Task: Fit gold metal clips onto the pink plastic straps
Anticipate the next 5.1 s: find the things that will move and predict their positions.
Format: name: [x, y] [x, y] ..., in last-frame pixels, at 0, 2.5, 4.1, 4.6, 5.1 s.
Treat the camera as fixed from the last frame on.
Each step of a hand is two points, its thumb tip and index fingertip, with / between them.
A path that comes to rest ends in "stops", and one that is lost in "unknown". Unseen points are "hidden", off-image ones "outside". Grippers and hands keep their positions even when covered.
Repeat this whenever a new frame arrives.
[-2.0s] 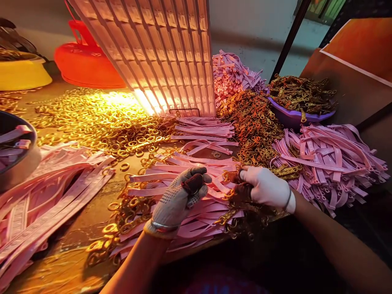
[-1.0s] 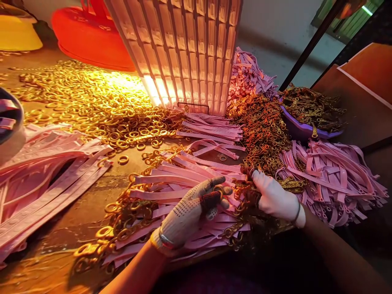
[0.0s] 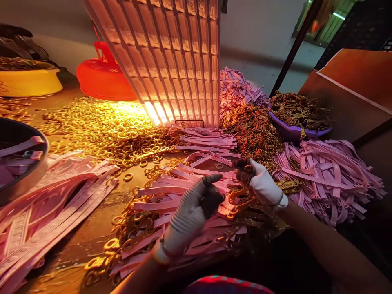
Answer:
gold metal clip: [247, 169] [252, 154] [235, 190] hidden hidden
pink plastic strap: [209, 158] [206, 159] [199, 183] [205, 177] hidden
left hand: [222, 191]/[220, 177] [239, 156]/[240, 157] [219, 186]/[216, 184] unknown
right hand: [232, 177]/[234, 169] [254, 161]/[249, 156] [245, 198]/[242, 193] [275, 186]/[272, 185] [269, 175]/[264, 175]

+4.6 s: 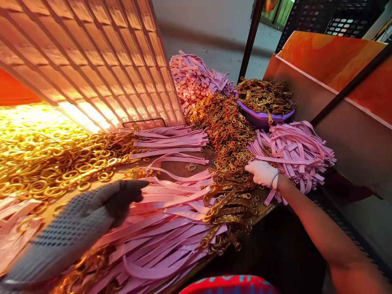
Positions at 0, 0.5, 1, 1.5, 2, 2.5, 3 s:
gold metal clip: hidden [244, 161] [207, 172] [204, 180] [203, 180] [209, 161] [229, 148]
right hand: [251, 176]/[248, 175] [243, 167]/[239, 168] [198, 188]/[193, 177] [209, 185]/[199, 175] [214, 191]/[206, 187] [210, 174]/[210, 175] [225, 154]/[224, 157]

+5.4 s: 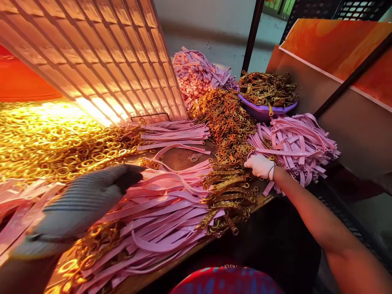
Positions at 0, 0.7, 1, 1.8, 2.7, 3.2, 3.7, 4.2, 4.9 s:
gold metal clip: hidden hidden [251, 148] [199, 178] [200, 156] [213, 147] [212, 145] [202, 166] [204, 175]
pink plastic strap: [181, 147] [181, 147] [181, 147] [181, 147] [181, 147] [169, 148] [170, 148] [157, 175] [157, 181]
left hand: [134, 179]/[139, 175] [152, 173]/[165, 171] [177, 184]/[187, 175] [197, 176]/[201, 180] [197, 158]/[195, 150] [208, 146]/[208, 147] [207, 147]/[202, 152] [205, 172]/[201, 180] [204, 179]/[202, 186]
right hand: [254, 167]/[250, 169] [247, 167]/[248, 163] [253, 152]/[249, 150] [202, 189]/[197, 180] [204, 168]/[203, 162] [214, 152]/[213, 155] [217, 155]/[210, 151] [211, 171]/[206, 168] [210, 185]/[210, 178]

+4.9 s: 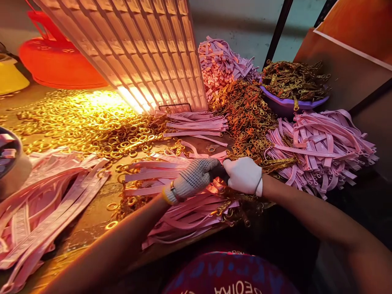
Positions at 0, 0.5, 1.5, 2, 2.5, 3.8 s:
pink plastic strap: [179, 166] [190, 164] hidden hidden hidden hidden
gold metal clip: hidden hidden [215, 170] [215, 163] [260, 128] [228, 156]
pink plastic strap: [199, 137] [199, 137] [199, 137] [199, 137] [198, 135] [199, 146]
right hand: [227, 176]/[227, 170] [256, 159]/[256, 159] [222, 174]/[212, 172] [218, 173]/[218, 172] [254, 128]/[251, 132] [236, 161]/[231, 157]

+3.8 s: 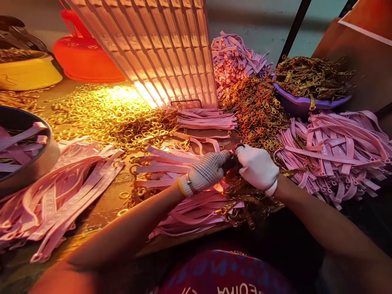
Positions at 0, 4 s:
left hand: [232, 163]/[231, 166] [113, 92]/[105, 94]
right hand: [244, 161]/[239, 156] [240, 154]/[224, 148]

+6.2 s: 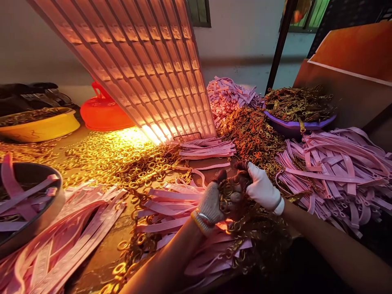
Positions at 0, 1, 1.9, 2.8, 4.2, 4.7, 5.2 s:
bunch of gold metal clips: [232, 191] [226, 194] [181, 213] [179, 182] hidden hidden hidden
gold metal clip: hidden hidden [185, 167] [210, 167] hidden [234, 169] [223, 180]
pink plastic strap: [211, 167] [211, 167] [211, 167] [211, 167] [199, 170] [189, 168] [205, 174]
right hand: [239, 180]/[231, 166] [234, 192]/[223, 185] [177, 161]/[180, 156] [200, 167]/[207, 164] unknown

